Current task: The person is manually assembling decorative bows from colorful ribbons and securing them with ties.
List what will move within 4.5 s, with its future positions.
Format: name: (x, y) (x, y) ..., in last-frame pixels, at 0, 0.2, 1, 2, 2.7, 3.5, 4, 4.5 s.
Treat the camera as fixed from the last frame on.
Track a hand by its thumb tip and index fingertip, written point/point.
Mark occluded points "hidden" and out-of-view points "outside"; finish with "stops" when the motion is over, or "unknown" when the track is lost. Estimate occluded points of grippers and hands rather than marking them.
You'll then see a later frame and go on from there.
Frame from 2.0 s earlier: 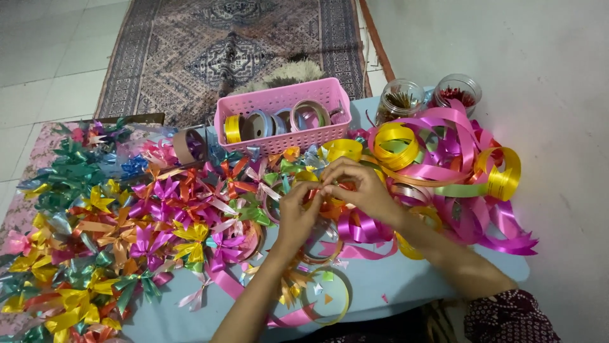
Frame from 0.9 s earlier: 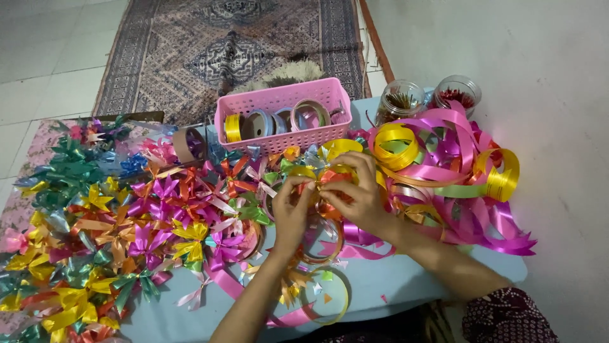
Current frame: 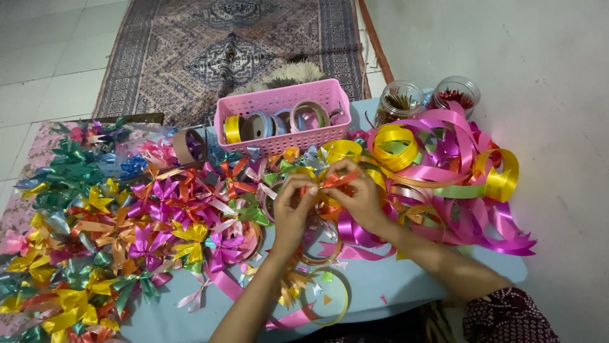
left hand: (318, 188)/(317, 189) (317, 186)/(316, 186) (318, 188)/(319, 185) (320, 190)/(318, 181) (323, 189)/(319, 180) (327, 199)/(325, 196) (323, 192)/(319, 197) (315, 186)/(312, 194)
right hand: (322, 189)/(325, 187) (317, 194)/(321, 187) (319, 190)/(319, 185) (329, 177)/(335, 174) (324, 182)/(326, 176) (322, 190)/(319, 192) (328, 182)/(331, 166) (325, 185)/(328, 163)

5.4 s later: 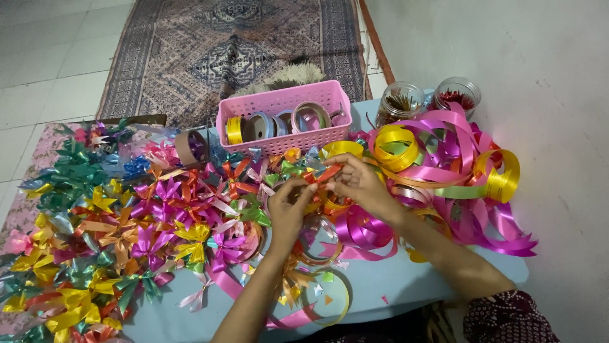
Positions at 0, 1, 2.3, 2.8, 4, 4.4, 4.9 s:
red-orange ribbon bow: (320, 178) (319, 179) (203, 168) (194, 180) hidden hidden hidden
red-orange ribbon strip: hidden hidden hidden hidden hidden (495, 157) (423, 135)
left hand: (318, 186)/(313, 187) (324, 189)/(314, 183) (207, 180)/(199, 177) (203, 189)/(192, 180) (343, 219)/(345, 209) (340, 215)/(346, 206) (341, 213)/(346, 207)
right hand: (328, 187)/(324, 161) (332, 180)/(330, 160) (336, 174)/(330, 154) (334, 176)/(327, 163) (451, 152)/(446, 156) (437, 153)/(444, 155) (399, 146)/(405, 122)

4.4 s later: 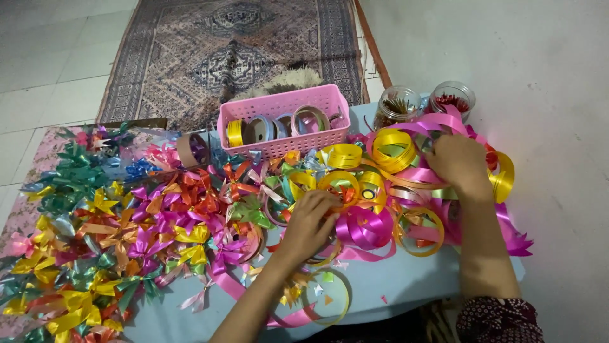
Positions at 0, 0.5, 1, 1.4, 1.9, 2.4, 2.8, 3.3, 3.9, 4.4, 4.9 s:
red-orange ribbon strip: (489, 157) (418, 136) (376, 163) (313, 189) (316, 180) (303, 185) (300, 197) (311, 204) (321, 205) (326, 185) (324, 181)
left hand: (338, 215)/(343, 206) (338, 213)/(344, 207) (315, 198)/(327, 200) (313, 202)/(313, 198) (296, 192)/(306, 183) (290, 187)/(294, 177) (252, 179)/(254, 171) (286, 190)/(289, 185) (311, 207)/(318, 204) (299, 202)/(306, 196) (308, 207)/(312, 194)
right hand: (433, 154)/(439, 156) (395, 147)/(400, 123) (335, 202)/(335, 187) (321, 216)/(323, 207) (328, 201)/(322, 203) (324, 209)/(318, 212) (328, 192)/(324, 195) (336, 180)/(332, 180) (332, 203)/(329, 200) (348, 181)/(347, 179) (358, 185)/(360, 177)

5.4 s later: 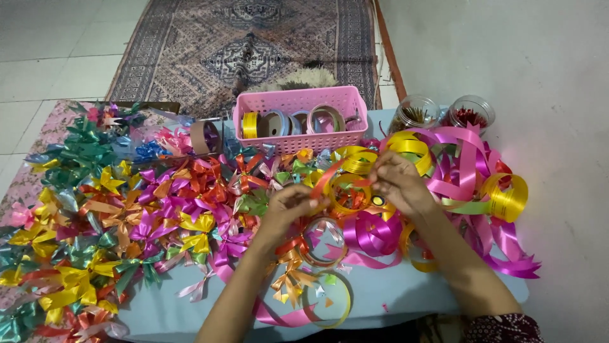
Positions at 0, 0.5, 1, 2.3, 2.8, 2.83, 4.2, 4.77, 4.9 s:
red-orange ribbon strip: (330, 174) (321, 198) (325, 193) (327, 196) (328, 197) (328, 197) (334, 199) (326, 204) (326, 204)
left hand: (323, 206)/(319, 195) (313, 192)/(306, 188) (335, 206)/(322, 203) (330, 205)/(326, 199) (331, 205)/(327, 198) (330, 205)/(327, 198) (336, 212)/(328, 213) (330, 212)/(329, 203) (330, 210)/(329, 201)
right hand: (379, 168)/(379, 164) (338, 204)/(339, 198) (332, 207)/(334, 198) (338, 203)/(337, 199) (338, 205)/(337, 201) (338, 204)/(337, 201) (343, 190)/(340, 193) (333, 203)/(332, 198) (330, 203)/(329, 197)

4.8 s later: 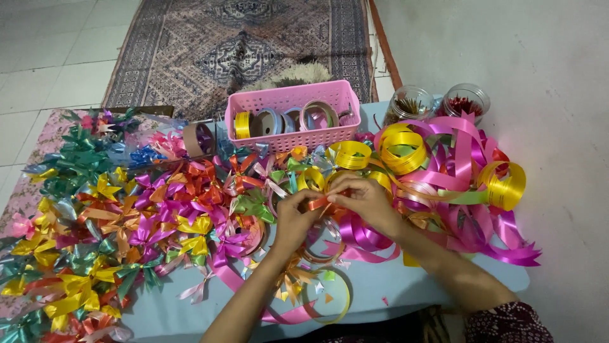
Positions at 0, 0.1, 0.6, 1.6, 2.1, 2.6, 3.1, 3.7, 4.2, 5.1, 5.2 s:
red-orange ribbon strip: (321, 202) (321, 202) (326, 200) (326, 200) (325, 198) (322, 201) (315, 191) (323, 194) (322, 195) (325, 193) (328, 194)
left hand: (326, 210)/(324, 200) (326, 208)/(324, 199) (325, 209)/(326, 198) (334, 215)/(330, 204) (320, 197)/(319, 195) (320, 197)/(319, 193) (326, 202)/(320, 191) (325, 200)/(321, 194) (326, 200)/(323, 195) (334, 211)/(332, 207) (333, 214)/(333, 210)
right hand: (327, 201)/(326, 196) (325, 201)/(324, 195) (328, 204)/(326, 186) (331, 196)/(331, 189) (329, 209)/(330, 190) (327, 204)/(329, 197) (327, 201)/(326, 191) (331, 199)/(329, 192) (332, 198)/(330, 194) (342, 177)/(330, 183) (342, 179)/(331, 187)

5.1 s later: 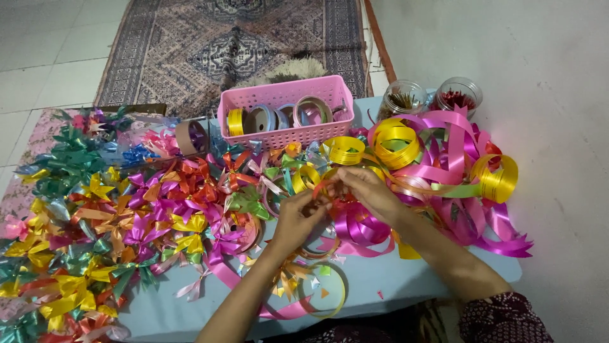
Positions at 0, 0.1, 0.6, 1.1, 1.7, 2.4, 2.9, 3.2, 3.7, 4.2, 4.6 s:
red-orange ribbon strip: (322, 190) (325, 191) (326, 202) (332, 196) (331, 196) (325, 202) stops
right hand: (338, 173)/(326, 180) (338, 175)/(327, 183) (327, 198)/(327, 198) (334, 183)/(331, 185) (337, 195)/(335, 196) (332, 199)/(333, 197) (332, 202)/(332, 199) stops

